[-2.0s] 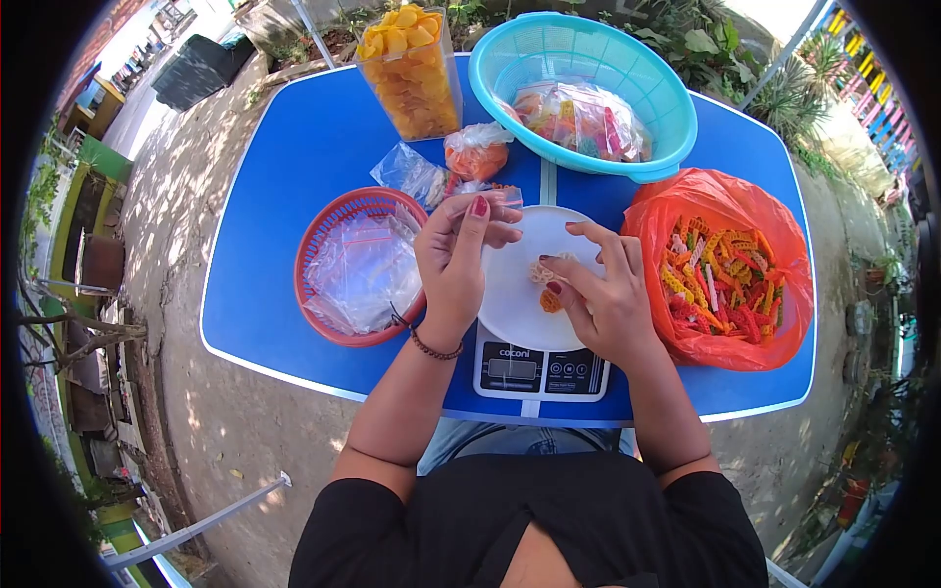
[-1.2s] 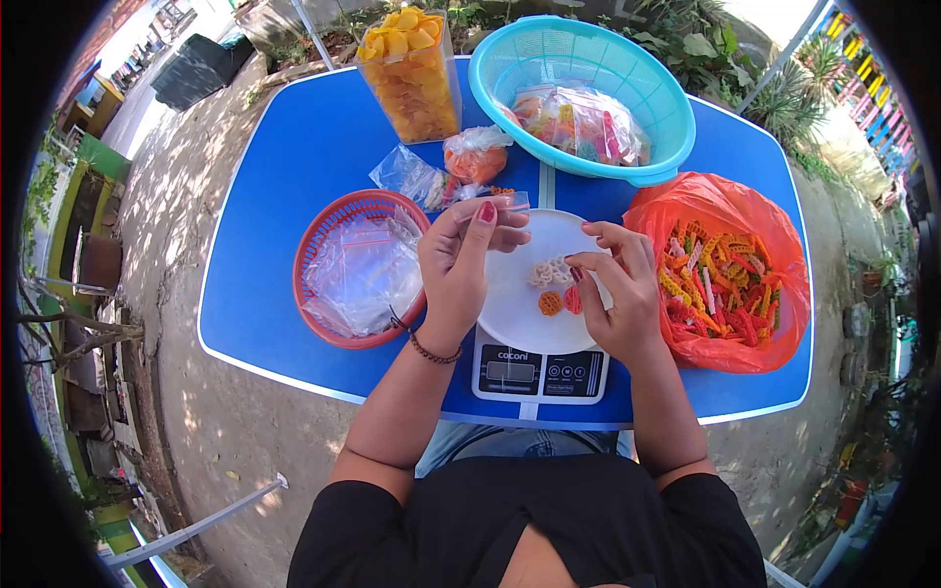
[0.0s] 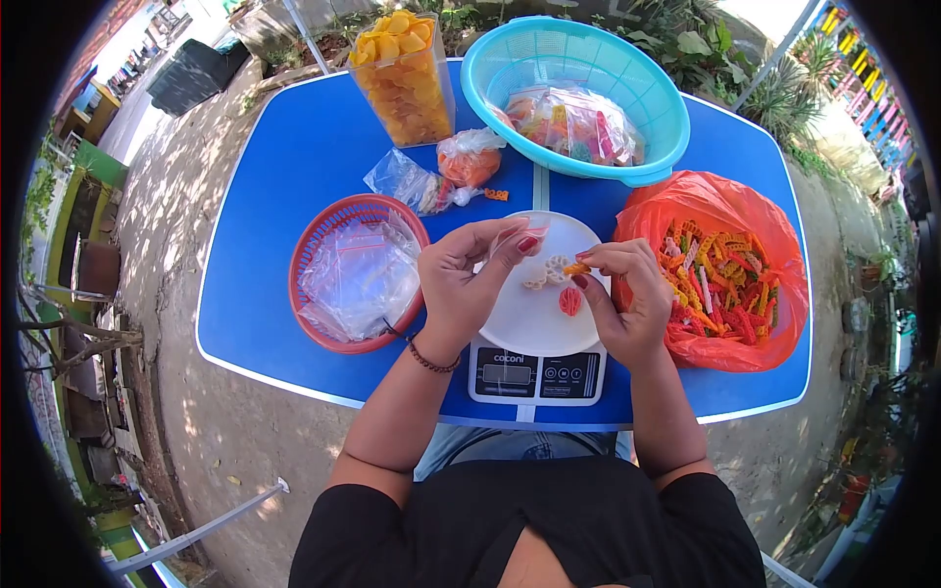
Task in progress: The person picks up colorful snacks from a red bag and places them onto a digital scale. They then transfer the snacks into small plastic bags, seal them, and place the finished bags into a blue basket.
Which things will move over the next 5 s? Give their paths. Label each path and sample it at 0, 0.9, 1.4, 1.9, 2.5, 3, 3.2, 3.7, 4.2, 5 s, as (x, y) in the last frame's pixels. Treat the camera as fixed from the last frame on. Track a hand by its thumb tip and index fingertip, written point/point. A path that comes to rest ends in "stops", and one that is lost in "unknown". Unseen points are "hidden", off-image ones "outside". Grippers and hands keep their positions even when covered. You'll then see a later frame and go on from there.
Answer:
small clear zip bag: (518, 244) (527, 256) (514, 243) (537, 286) (505, 234) (532, 268) (543, 272) (543, 271) (511, 242) (548, 288)
round orange lattice snack: (576, 269) (530, 284) (525, 283) (528, 281) (532, 279) (529, 290) (529, 288) (531, 283) (532, 279) (542, 316)
round white lattice snack: (535, 278) (535, 278) (562, 260) (581, 274) (504, 247) (538, 272) (532, 273) (518, 275) (503, 277) hidden
round white lattice snack: (556, 270) (556, 270) (556, 270) (556, 270) (556, 270) hidden hidden hidden hidden (579, 269)
round red lattice snack: (569, 301) (569, 301) (569, 301) (569, 301) (573, 299) (577, 277) (604, 258) (550, 254) (500, 251) hidden
left hand: (523, 242)/(521, 221) (524, 244)/(527, 220) (493, 219)/(507, 206) (562, 297)/(554, 260) (487, 215)/(505, 201) (534, 255)/(533, 232) (559, 282)/(553, 252) (556, 277)/(559, 248) (489, 213)/(514, 197) (566, 293)/(570, 266)
right hand: (580, 280)/(587, 266) (577, 281)/(575, 257) (571, 273)/(572, 256) (594, 282)/(602, 269) (569, 305)/(580, 283) (591, 285)/(592, 258) (614, 270)/(623, 245) (590, 282)/(592, 259) (572, 280)/(563, 259) (594, 279)/(602, 265)

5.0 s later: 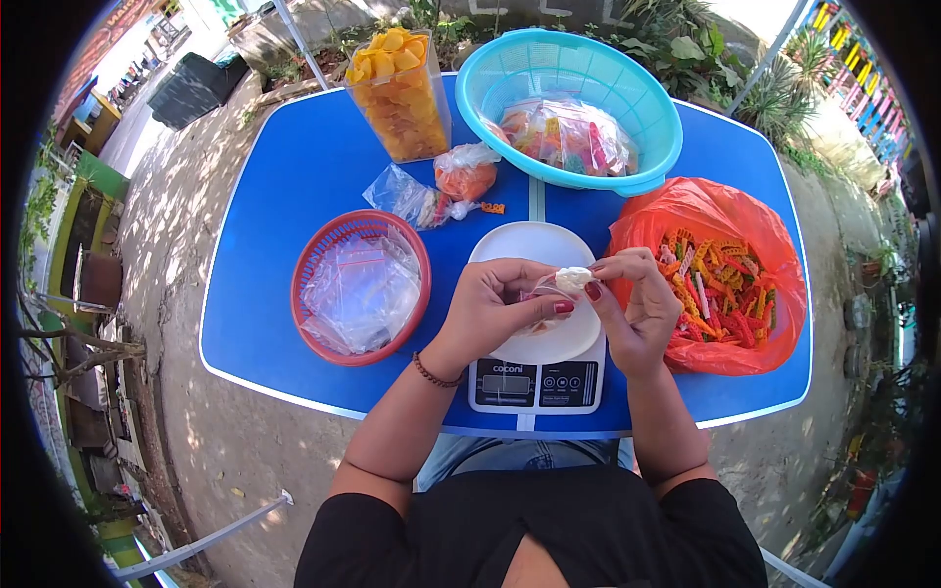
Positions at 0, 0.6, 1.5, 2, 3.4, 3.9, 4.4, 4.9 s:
small clear zip bag: (544, 298) (548, 294) (565, 286) (567, 283) (564, 304) (564, 310) (577, 305) (564, 236)
round orange lattice snack: (538, 326) (537, 324) (553, 327) (556, 320) hidden (566, 322) (585, 331) (573, 274)
round white lattice snack: hidden hidden (531, 300) hidden hidden hidden hidden (546, 270)
round white lattice snack: (573, 279) (554, 279) (574, 290) (570, 289) hidden hidden (586, 309) (577, 243)
round red lattice snack: hidden hidden (555, 292) (546, 291) hidden hidden (561, 313) (551, 244)
left hand: (562, 303)/(565, 276) (559, 301)/(562, 276) (560, 310)/(572, 270) (556, 302)/(561, 277) (550, 300)/(552, 296) (558, 298)/(560, 295) (559, 298)/(562, 266) (550, 284)/(523, 227)
right hand: (588, 288)/(596, 275) (584, 300)/(587, 283) (582, 281)/(592, 279) (592, 281)/(596, 268) (571, 298)/(583, 296) (565, 301)/(577, 297) (601, 277)/(610, 289) (573, 286)/(604, 245)

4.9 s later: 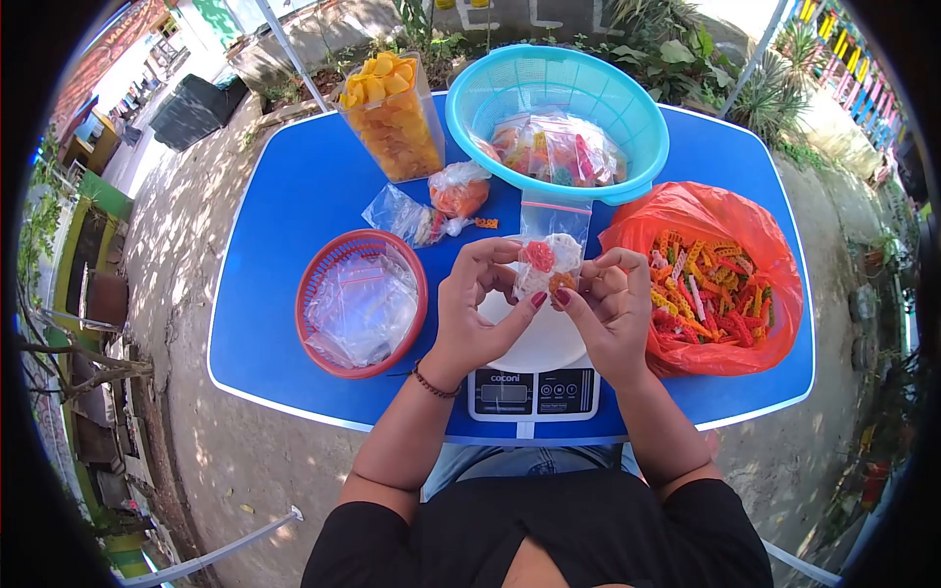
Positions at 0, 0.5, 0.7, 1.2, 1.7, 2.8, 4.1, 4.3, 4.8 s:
small clear zip bag: (551, 247) (555, 165) (538, 148) hidden hidden hidden hidden hidden hidden
round red lattice snack: (538, 256) (542, 162) hidden hidden hidden hidden hidden hidden hidden
small clear zip bag: hidden hidden hidden hidden (350, 310) (698, 336) (680, 356) stops
left hand: (540, 294)/(511, 241) (542, 215)/(535, 178) (510, 175)/(498, 134) (386, 294)/(372, 260) (338, 331)/(328, 304) (692, 342)/(696, 333) (668, 364)/(679, 353) stops
right hand: (562, 295)/(590, 254) (564, 199)/(577, 184) (536, 183)/(537, 143) (424, 278)/(412, 273) (372, 302)/(356, 275) (716, 273)/(712, 263) (681, 298)/(688, 280) (694, 286)/(700, 275) (683, 297)/(690, 285)

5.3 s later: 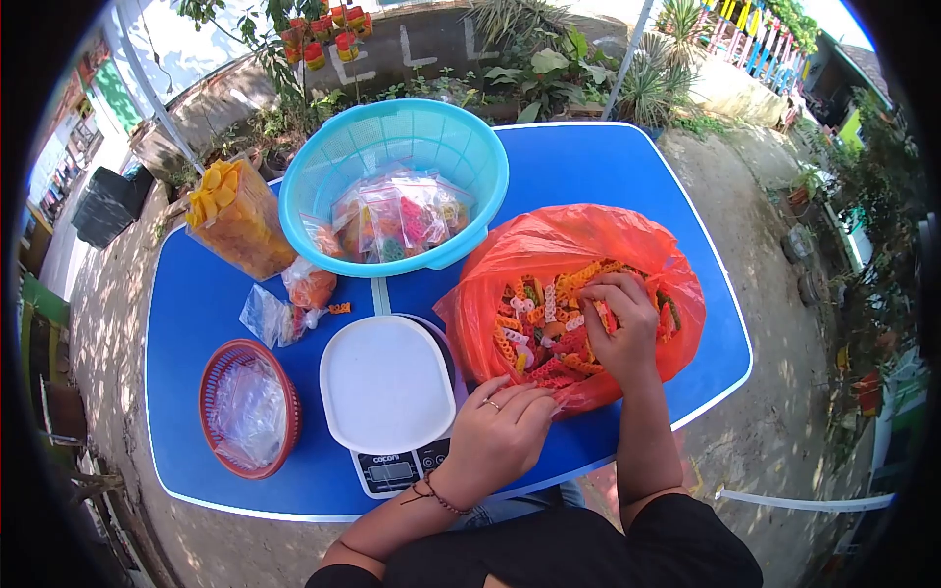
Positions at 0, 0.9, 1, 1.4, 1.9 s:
right hand: (588, 304)/(589, 295) (530, 370)/(517, 338) (529, 370)/(518, 341) (534, 361)/(527, 347) (574, 331)/(576, 315)

